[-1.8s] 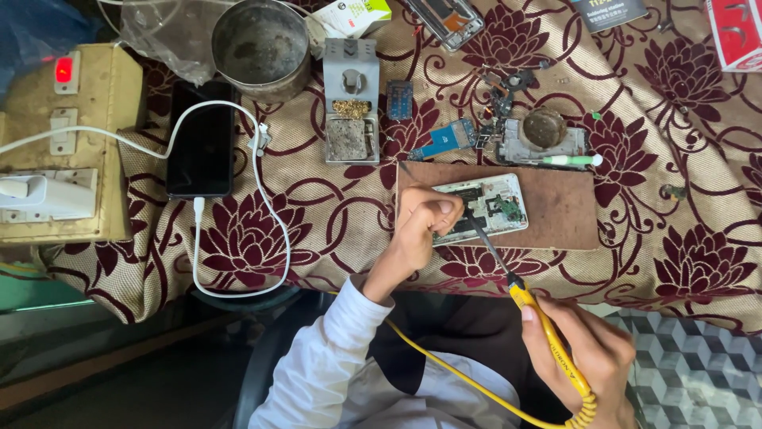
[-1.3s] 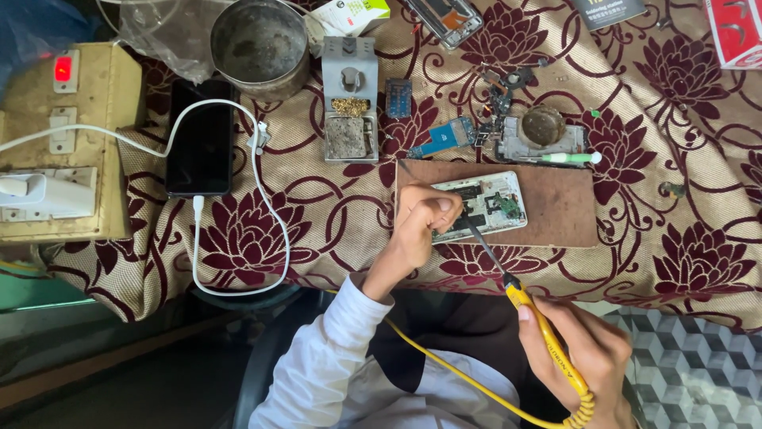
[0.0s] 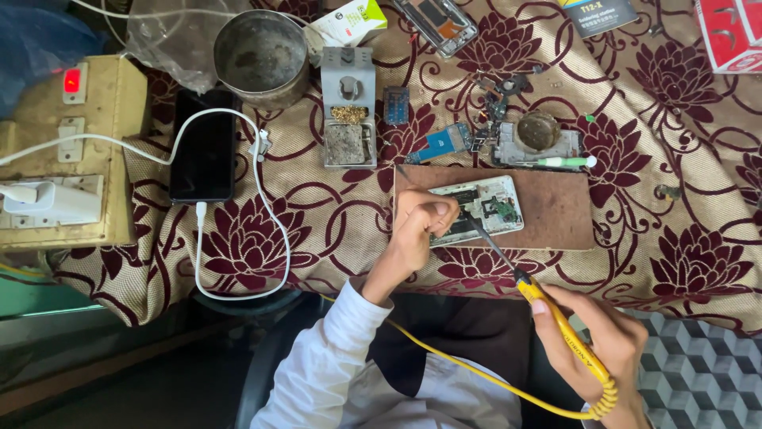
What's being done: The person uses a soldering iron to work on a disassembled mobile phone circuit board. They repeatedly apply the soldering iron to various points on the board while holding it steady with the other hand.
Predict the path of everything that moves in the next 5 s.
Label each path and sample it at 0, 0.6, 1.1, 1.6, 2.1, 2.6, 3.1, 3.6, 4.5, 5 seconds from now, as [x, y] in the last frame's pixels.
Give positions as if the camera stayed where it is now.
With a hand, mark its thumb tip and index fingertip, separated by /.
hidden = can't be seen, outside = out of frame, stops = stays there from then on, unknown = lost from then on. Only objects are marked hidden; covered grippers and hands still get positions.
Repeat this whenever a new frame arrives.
yellow soldering iron: [542, 304] [542, 303] [537, 307] [532, 306] [534, 310] [531, 305] [526, 303] [522, 308] stops
right hand: [541, 301]/[549, 285] [541, 299]/[548, 288] [535, 304]/[544, 292] [531, 305]/[538, 292] [534, 310]/[539, 296] [530, 305]/[536, 292] [525, 309]/[532, 295] [522, 313]/[526, 299] stops

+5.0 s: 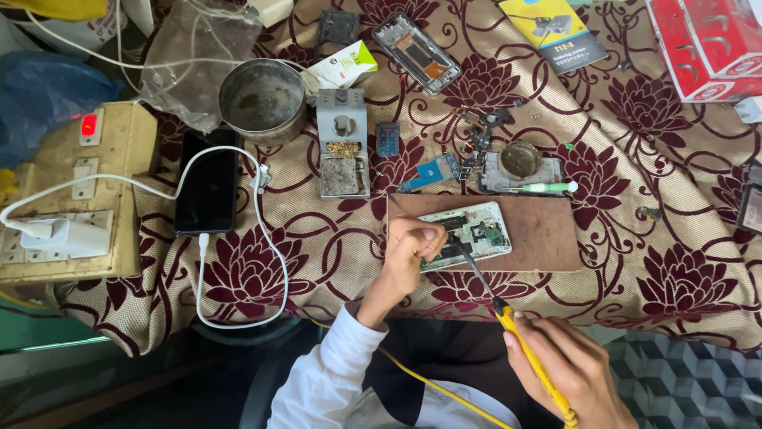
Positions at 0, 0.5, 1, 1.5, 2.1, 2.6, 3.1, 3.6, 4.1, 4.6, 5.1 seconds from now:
yellow soldering iron: [516, 335] [515, 335] [515, 337] [515, 331] [519, 328] [527, 319] [528, 319] [533, 324] [535, 324] [538, 324] [550, 312]
right hand: [512, 340]/[517, 325] [510, 345]/[514, 328] [509, 343]/[512, 325] [512, 334]/[516, 318] [516, 324]/[521, 313] [527, 317]/[530, 310] [528, 317]/[532, 313] [533, 319]/[537, 313] [535, 316]/[539, 312] [540, 318]/[545, 312] [552, 309]/[549, 304]

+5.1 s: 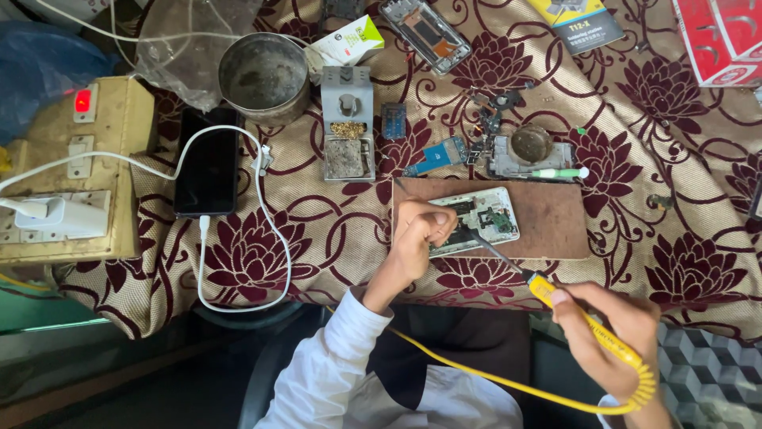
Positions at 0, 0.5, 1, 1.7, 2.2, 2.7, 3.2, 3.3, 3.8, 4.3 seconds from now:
yellow soldering iron: [558, 300] [568, 223] [564, 229] [564, 220] [565, 207] [561, 224] [560, 210] [561, 208] [565, 227] [575, 247]
right hand: [561, 298]/[558, 293] [565, 220]/[578, 241] [553, 241]/[556, 240] [553, 231]/[556, 227] [561, 198]/[573, 225] [549, 234]/[551, 229] [553, 196]/[557, 206] [552, 192]/[552, 204] [555, 240]/[554, 231] [568, 265]/[562, 236]

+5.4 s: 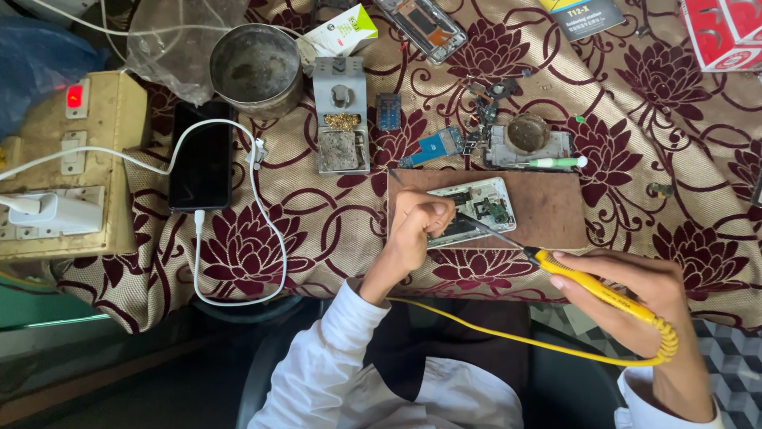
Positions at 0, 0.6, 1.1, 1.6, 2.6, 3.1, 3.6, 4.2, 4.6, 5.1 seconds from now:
yellow soldering iron: [562, 269] [565, 270] [570, 258] [577, 215] [552, 151] [557, 158] [561, 186] [566, 196] stops
right hand: [558, 283]/[560, 255] [566, 280]/[565, 255] [571, 264]/[569, 241] [580, 228]/[569, 207] [530, 173]/[529, 172] [547, 157]/[549, 165] [553, 187]/[560, 199] [555, 193]/[564, 208] [560, 202]/[567, 211] [561, 202]/[572, 212]

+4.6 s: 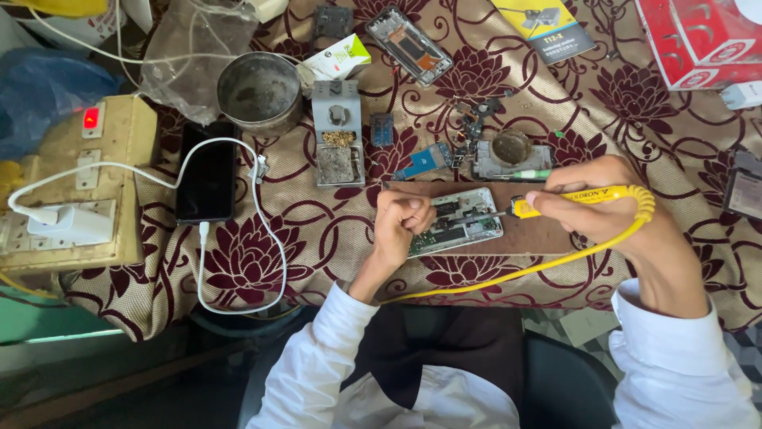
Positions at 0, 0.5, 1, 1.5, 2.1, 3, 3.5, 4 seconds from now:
yellow soldering iron: [544, 204] [544, 202] [540, 205] [541, 219] [539, 218] [551, 273] [545, 271] [543, 270]
right hand: [535, 203]/[542, 212] [536, 203]/[547, 213] [532, 207]/[544, 216] [540, 227]/[544, 227] [543, 211]/[555, 235] [556, 266]/[556, 260] stops

